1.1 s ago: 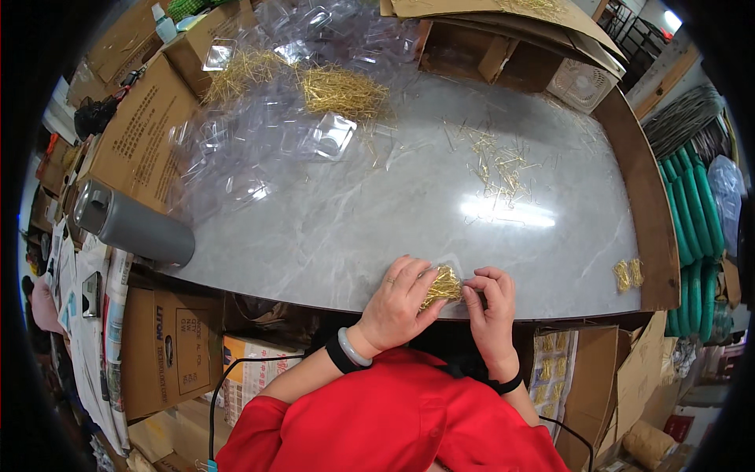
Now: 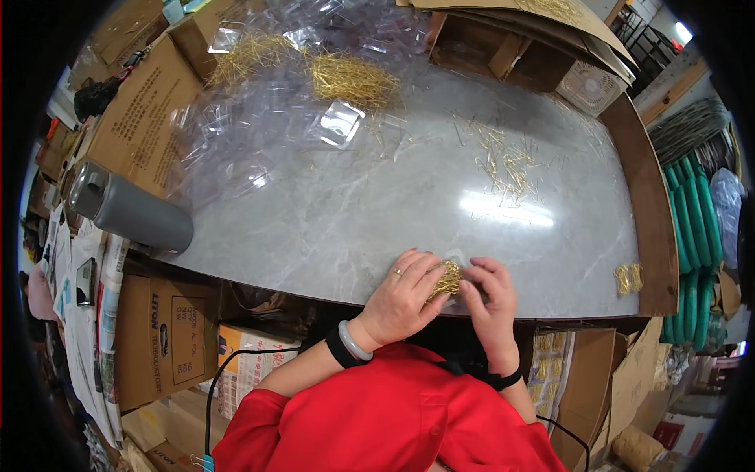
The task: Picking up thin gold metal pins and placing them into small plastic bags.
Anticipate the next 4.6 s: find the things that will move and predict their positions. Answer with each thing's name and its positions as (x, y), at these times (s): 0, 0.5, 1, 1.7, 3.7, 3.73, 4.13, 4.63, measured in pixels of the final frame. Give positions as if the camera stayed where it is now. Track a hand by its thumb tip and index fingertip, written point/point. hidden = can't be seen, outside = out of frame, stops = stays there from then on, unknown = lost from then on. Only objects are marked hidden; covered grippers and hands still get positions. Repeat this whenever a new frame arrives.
left hand: (441, 295)/(442, 268) (439, 288)/(446, 262) (399, 271)/(417, 233) (421, 283)/(417, 263) (425, 281)/(430, 265) (425, 282)/(430, 267) (427, 283)/(434, 263) (441, 315)/(428, 257)
right hand: (464, 281)/(466, 272) (454, 283)/(458, 261) (423, 292)/(446, 255) (459, 281)/(468, 255) (436, 292)/(458, 259) (436, 293)/(458, 260) (429, 295)/(450, 259) (426, 292)/(452, 261)

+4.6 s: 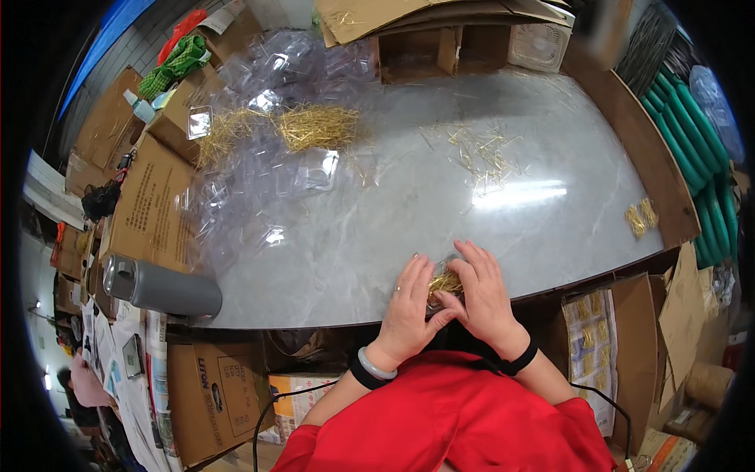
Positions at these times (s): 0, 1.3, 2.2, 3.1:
small clear plastic pack of gold pins: (445, 284) (452, 270) (467, 269) (465, 273)
left hand: (455, 311)/(428, 261) (438, 296)/(422, 256) (450, 275)/(450, 247) (467, 288)/(454, 248)
right hand: (438, 294)/(452, 258) (444, 282)/(460, 244) (477, 254)/(476, 245) (466, 268)/(469, 262)

